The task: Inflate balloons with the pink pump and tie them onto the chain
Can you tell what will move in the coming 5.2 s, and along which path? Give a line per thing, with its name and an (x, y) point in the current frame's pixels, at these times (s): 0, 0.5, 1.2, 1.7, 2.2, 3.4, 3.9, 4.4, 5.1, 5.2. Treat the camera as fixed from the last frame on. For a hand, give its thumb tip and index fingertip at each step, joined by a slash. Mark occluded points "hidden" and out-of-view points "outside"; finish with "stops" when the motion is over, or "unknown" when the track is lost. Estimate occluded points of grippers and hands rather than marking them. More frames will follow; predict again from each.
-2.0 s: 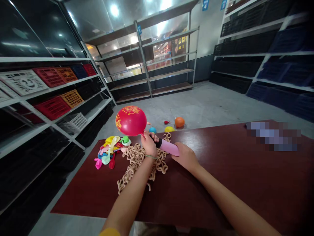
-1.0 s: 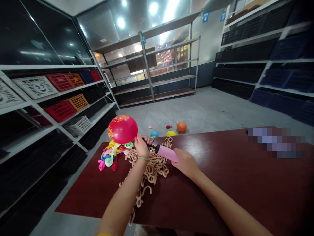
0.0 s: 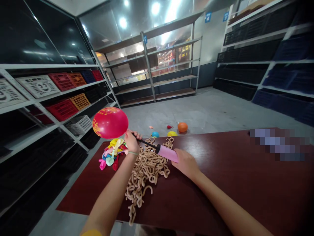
red balloon with gold pattern: (110, 123) (136, 125) (107, 122) (112, 125) (120, 133) (125, 126) (102, 136) (122, 132) (115, 138) (113, 136)
left hand: (132, 128)/(133, 133) (149, 132)/(151, 137) (132, 128)/(132, 133) (135, 131)/(135, 136) (141, 135)/(141, 140) (147, 134)/(148, 139) (130, 130)/(132, 135) (145, 137)/(149, 142) (138, 134)/(142, 140) (137, 134)/(141, 140)

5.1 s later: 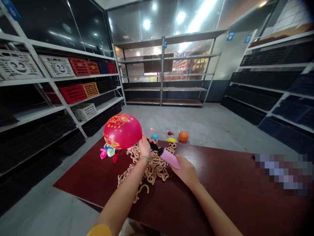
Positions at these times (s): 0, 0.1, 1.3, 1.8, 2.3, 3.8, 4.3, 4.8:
red balloon with gold pattern: (123, 131) (122, 129) (159, 133) (153, 131) (154, 135) (161, 135) (162, 138) (163, 138)
pink hand pump: (170, 158) (169, 158) (164, 160) (168, 157) stops
left hand: (145, 132)/(148, 139) (144, 132)/(146, 138) (145, 149)/(143, 151) (144, 150)/(144, 152) (144, 148)/(144, 149) (147, 147)/(148, 150) stops
right hand: (173, 164)/(174, 156) (174, 164)/(174, 157) (170, 166)/(169, 158) (155, 161)/(148, 156) (150, 148)/(143, 140) (155, 159)/(150, 156) (152, 172)/(152, 170) (156, 163)/(153, 161)

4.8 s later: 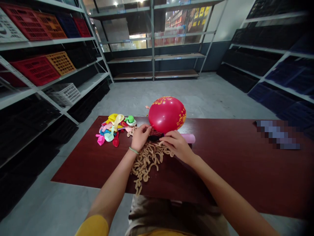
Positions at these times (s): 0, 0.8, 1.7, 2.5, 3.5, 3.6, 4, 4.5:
red balloon with gold pattern: (167, 115) (164, 115) (155, 111) (155, 106) (154, 106) (154, 107) (151, 111) (153, 114)
beige plastic chain link: hidden (152, 106) (148, 124) (149, 128) (154, 127) (154, 127) (156, 127) (159, 126)
left hand: (151, 127)/(152, 130) (152, 128)/(153, 131) (144, 125)/(146, 128) (145, 125)/(145, 128) (147, 127)/(146, 129) (146, 128)/(146, 128) (149, 129)/(152, 125) (154, 130)/(155, 129)
right hand: (164, 143)/(160, 141) (153, 93)/(155, 92) (154, 125)/(150, 124) (150, 133)/(150, 132) (161, 129)/(160, 133) (161, 128)/(160, 132) (163, 128)/(161, 133) (165, 125)/(161, 127)

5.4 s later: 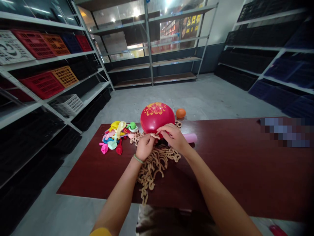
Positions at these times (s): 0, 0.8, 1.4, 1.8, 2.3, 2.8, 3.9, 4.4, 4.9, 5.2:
red balloon with gold pattern: (158, 119) (160, 118) (155, 118) (155, 116) (150, 116) (151, 118) (163, 93) (174, 103) hidden hidden
pink hand pump: (187, 138) (187, 138) (187, 138) (187, 138) (187, 138) (187, 138) (187, 138) (181, 142) (176, 142) (168, 147)
beige plastic chain link: (156, 136) (156, 137) (154, 137) (152, 136) (154, 138) (152, 136) (156, 109) hidden hidden hidden
left hand: (155, 135)/(159, 140) (158, 135)/(157, 135) (156, 137)/(155, 136) (153, 135)/(151, 134) (154, 136)/(153, 135) (151, 134)/(152, 132) (164, 123)/(159, 110) (161, 131)/(164, 129) (127, 136)/(128, 133) (121, 147)/(119, 146)
right hand: (162, 131)/(158, 132) (162, 131)/(157, 130) (159, 135)/(158, 136) (158, 136)/(156, 138) (157, 136)/(156, 136) (159, 133)/(158, 135) (185, 129)/(180, 122) (182, 141)/(178, 132) (180, 146)/(175, 135) (174, 149)/(170, 137)

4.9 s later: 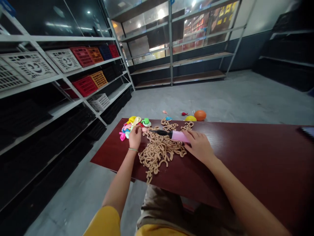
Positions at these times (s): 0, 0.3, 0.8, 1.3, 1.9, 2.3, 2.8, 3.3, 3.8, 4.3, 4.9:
pink hand pump: (181, 136) (172, 139) (172, 139) (186, 130) (184, 129) (181, 132) (175, 135) (175, 134) (176, 134) (175, 134) (173, 133)
plain red balloon: (133, 139) (133, 139) (134, 137) (158, 126) (154, 123) (151, 124) (143, 122) (144, 122) (147, 122) stops
left hand: (141, 128)/(141, 126) (136, 137)/(134, 136) (135, 135)/(135, 138) (155, 117)/(157, 122) (154, 124)/(154, 120) (152, 123)/(155, 120) (147, 121)/(147, 116) (150, 121)/(147, 117) (155, 121)/(149, 117) unknown
right hand: (187, 142)/(183, 132) (181, 145)/(178, 133) (181, 145)/(178, 133) (190, 139)/(190, 127) (190, 140)/(190, 128) (188, 141)/(188, 130) (185, 143)/(183, 133) stops

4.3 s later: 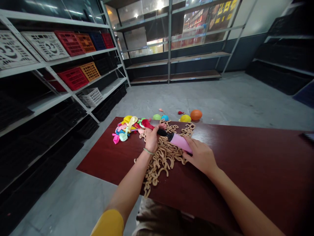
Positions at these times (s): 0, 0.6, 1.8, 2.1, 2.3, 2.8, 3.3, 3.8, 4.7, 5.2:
pink hand pump: (181, 142) (179, 142) (187, 140) (192, 141) (193, 139) (193, 138) (195, 138) (190, 142) (189, 140) (187, 143)
plain red balloon: (145, 125) (146, 126) (156, 116) (144, 98) (147, 93) (163, 106) (156, 92) (128, 91) (133, 87) (148, 117)
right hand: (186, 149)/(184, 137) (184, 149)/(183, 137) (188, 145)/(189, 135) (192, 147)/(193, 137) (193, 145)/(195, 136) (194, 146)/(196, 137) (193, 144)/(196, 135) (191, 149)/(191, 138) (191, 147)/(192, 138) (193, 150)/(192, 140)

